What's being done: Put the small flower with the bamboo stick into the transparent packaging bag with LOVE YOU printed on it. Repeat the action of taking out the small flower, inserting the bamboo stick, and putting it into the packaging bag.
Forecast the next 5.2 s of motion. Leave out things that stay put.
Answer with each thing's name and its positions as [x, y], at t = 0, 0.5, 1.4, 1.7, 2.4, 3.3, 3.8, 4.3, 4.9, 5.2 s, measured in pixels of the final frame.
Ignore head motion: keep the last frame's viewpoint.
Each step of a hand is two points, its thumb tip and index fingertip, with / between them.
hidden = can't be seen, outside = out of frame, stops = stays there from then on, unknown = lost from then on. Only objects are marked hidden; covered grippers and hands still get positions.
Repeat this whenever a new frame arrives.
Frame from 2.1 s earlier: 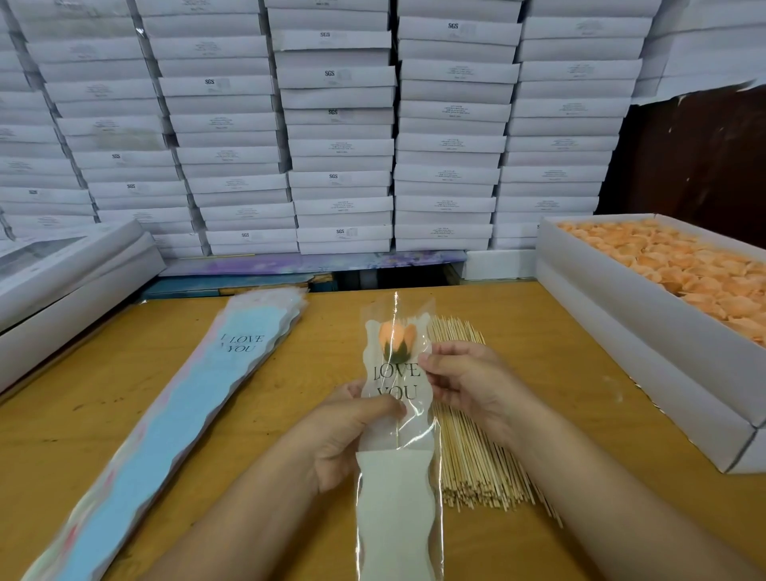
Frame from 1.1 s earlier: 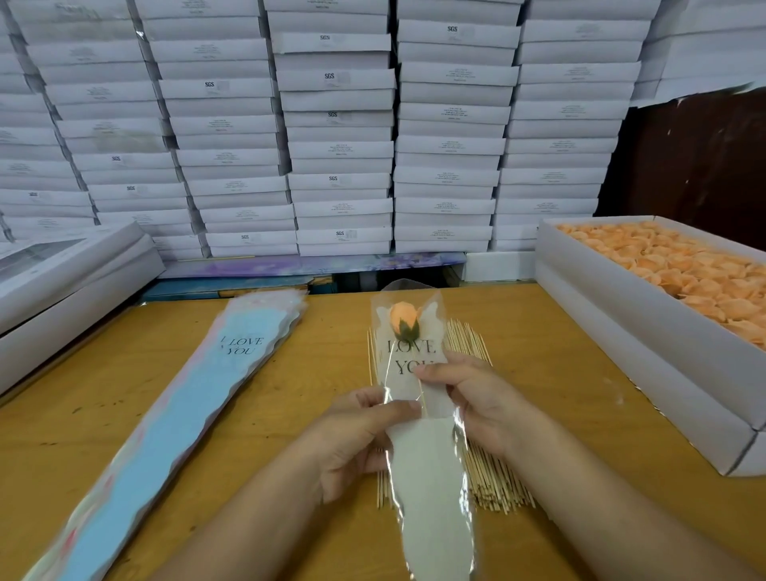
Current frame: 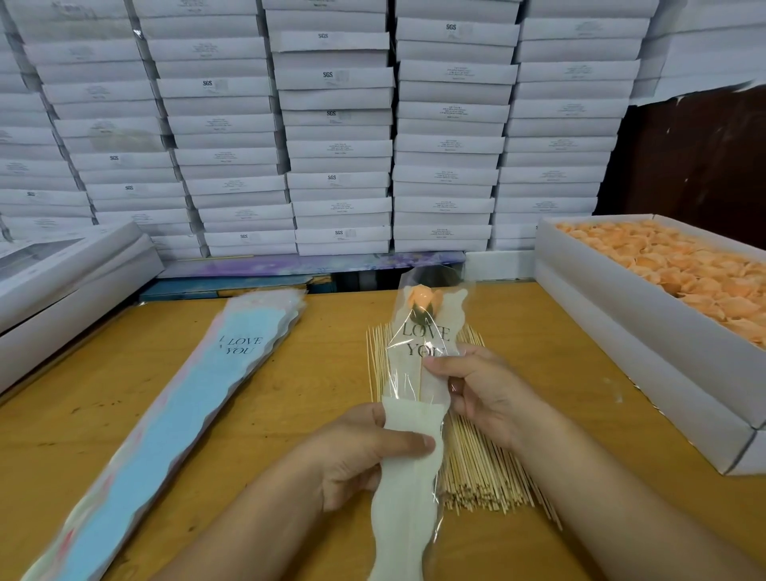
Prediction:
cream LOVE YOU bag with an orange rose inside: [414, 417] [418, 420] hidden hidden [88, 428] [56, 428] stops
left hand: [435, 449]/[436, 430] [425, 426]/[428, 424] unknown

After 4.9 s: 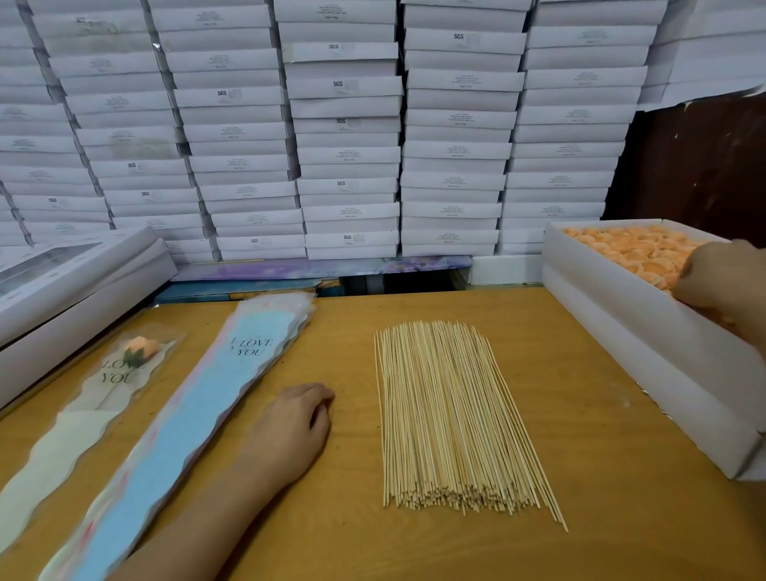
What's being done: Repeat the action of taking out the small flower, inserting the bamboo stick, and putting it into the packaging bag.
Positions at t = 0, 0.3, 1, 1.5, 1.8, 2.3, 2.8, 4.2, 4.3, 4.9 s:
small orange rose head: hidden hidden hidden [655, 264] [570, 244] [426, 388] [427, 396] [355, 364] [352, 364] [358, 372]
left hand: [326, 397]/[336, 379] [327, 398]/[337, 381] [327, 396]/[337, 379] [327, 397]/[336, 380] [326, 398]/[336, 381] [325, 397]/[336, 381] [339, 392]/[345, 374] [364, 382]/[366, 378] [360, 383]/[364, 381] [365, 389]/[363, 382]
right hand: [690, 290]/[699, 287] [651, 303]/[645, 286] [645, 299]/[639, 283] [653, 260]/[662, 258] [583, 237]/[573, 233] [429, 379]/[420, 384] [434, 385]/[419, 379] [520, 385]/[518, 394] [518, 388]/[521, 397] [509, 399]/[517, 405]

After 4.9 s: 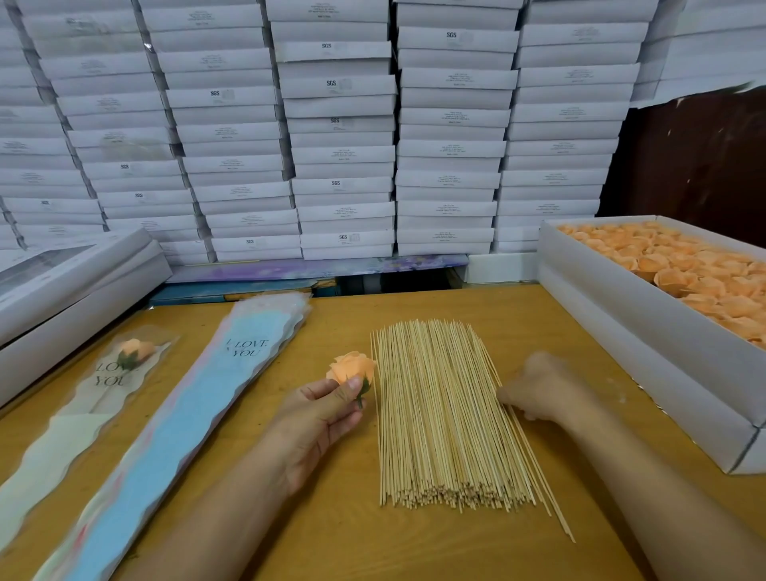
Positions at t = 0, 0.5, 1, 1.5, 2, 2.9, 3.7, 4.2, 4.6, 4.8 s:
small orange rose head: [353, 371] [354, 372] [353, 366] [329, 344] [330, 329] [341, 331] [327, 333] stops
thin bamboo stick: [517, 425] [518, 425] [531, 405] [483, 395] [482, 433] [477, 441] [447, 401] [458, 408] stops
left hand: [361, 388]/[358, 381] [363, 389]/[357, 383] [362, 382]/[356, 373] [339, 354]/[346, 354] [340, 337]/[350, 337] [353, 341]/[363, 342] [341, 338]/[351, 335] stops
right hand: [505, 397]/[513, 402] [503, 394]/[509, 399] [489, 374]/[482, 372] [460, 382]/[450, 373] [462, 429]/[451, 428] [453, 430]/[444, 432] [428, 394]/[433, 414] [428, 395]/[429, 399] [432, 393]/[435, 405] [433, 391]/[435, 409]

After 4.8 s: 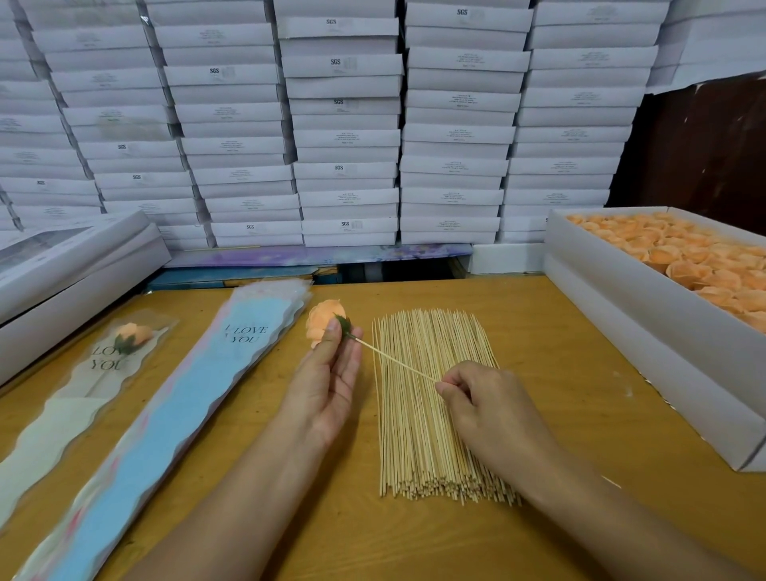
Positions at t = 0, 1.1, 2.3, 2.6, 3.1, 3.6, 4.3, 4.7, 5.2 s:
small orange rose head: [327, 320] [322, 319] [339, 314] [372, 275] [400, 258] [400, 260] [399, 259] [403, 254] [443, 223]
thin bamboo stick: [463, 397] [461, 390] [445, 444] [444, 425] [458, 418] [459, 419] [459, 417] [459, 414] [457, 392]
blue and clear LOVE YOU bag: [191, 394] [191, 394] [191, 394] [191, 394] [195, 392] [187, 395] [181, 392] [231, 395] [384, 418]
left hand: [342, 327]/[350, 324] [337, 325]/[346, 322] [349, 321]/[360, 326] [346, 323]/[351, 327] [225, 340]/[204, 357] [211, 356]/[191, 357] [181, 342]/[187, 350] [253, 324]/[259, 330] [368, 383]/[377, 384]
right hand: [436, 381]/[437, 399] [441, 379]/[443, 397] [437, 454]/[428, 444] [434, 430]/[422, 418] [445, 412]/[437, 399] [442, 408]/[437, 397] [441, 409]/[438, 396] [445, 409]/[438, 397] [447, 380]/[436, 365]

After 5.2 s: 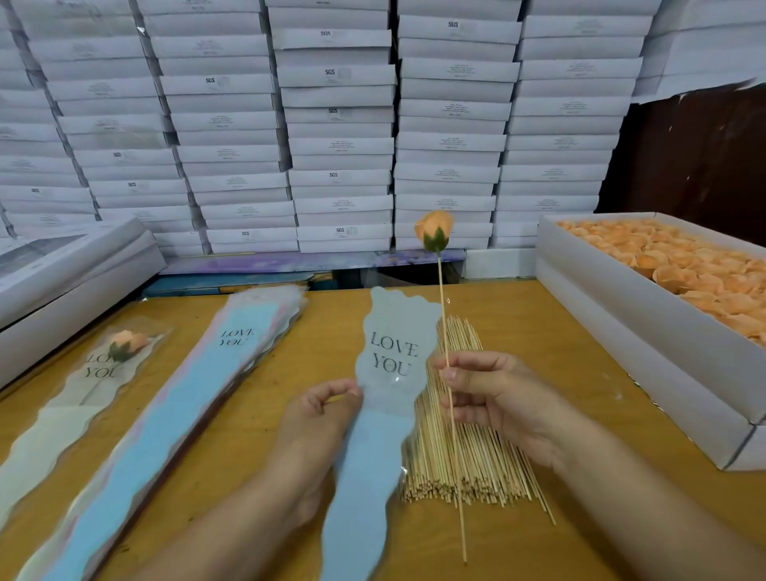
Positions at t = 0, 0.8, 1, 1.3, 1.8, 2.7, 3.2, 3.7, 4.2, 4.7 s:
small orange rose head: [434, 230] [437, 229] [421, 237] [412, 243] [427, 235] [448, 227] [435, 250] [428, 257] [411, 240] [421, 209]
thin bamboo stick: [450, 395] [462, 393] [452, 402] [442, 409] [450, 402] [467, 385] [470, 406] [453, 413] [446, 402] [449, 366]
blue and clear LOVE YOU bag: [378, 422] [428, 454] [417, 466] [406, 468] [409, 496] [395, 512] [400, 515] [405, 521] [397, 515] [385, 514]
left hand: [363, 388]/[372, 388] [409, 491]/[399, 449] [408, 395]/[397, 386] [404, 350]/[407, 353] [407, 378]/[418, 381] [404, 404]/[411, 402] [403, 403]/[410, 405] [412, 408]/[419, 406] [409, 405]/[409, 401] [415, 412]/[406, 397]
right hand: [440, 383]/[429, 369] [447, 369]/[443, 364] [435, 379]/[433, 371] [426, 391]/[422, 384] [438, 383]/[434, 375] [456, 365]/[452, 353] [457, 381]/[443, 361] [448, 415]/[428, 369] [438, 404]/[427, 368] [446, 378]/[436, 354]

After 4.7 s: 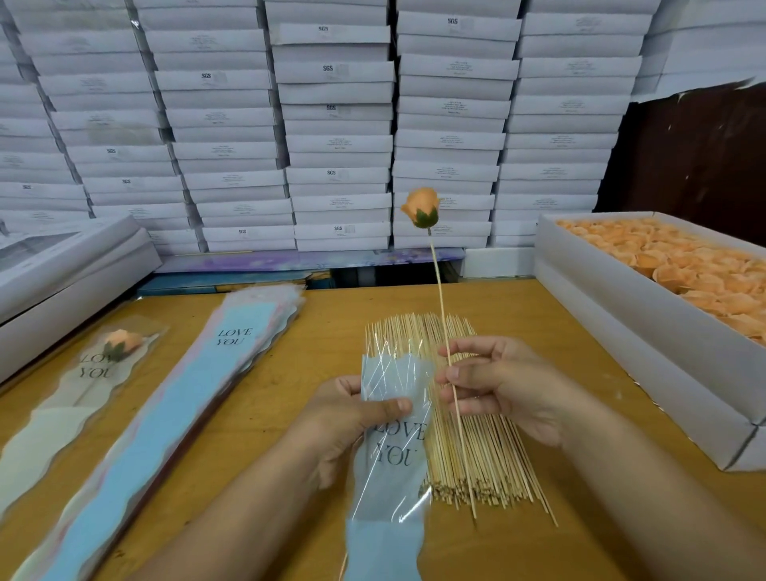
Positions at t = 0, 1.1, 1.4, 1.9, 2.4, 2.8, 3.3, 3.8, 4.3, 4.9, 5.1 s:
small orange rose head: [421, 207] [446, 150] [424, 175] [477, 130] [483, 131] [492, 125] [473, 137] [482, 124] [485, 118] [454, 127] [431, 143]
thin bamboo stick: [450, 367] [434, 264] [419, 285] [452, 248] [453, 250] [458, 243] [450, 251] [440, 245] [438, 237] [422, 246] [411, 260]
right hand: [446, 379]/[436, 354] [427, 285]/[428, 268] [415, 306]/[413, 290] [443, 264]/[445, 247] [446, 260]/[449, 243] [449, 255]/[452, 240] [441, 263]/[442, 247] [430, 259]/[435, 241] [428, 253]/[432, 237] [412, 262]/[415, 245] [402, 273]/[405, 257]

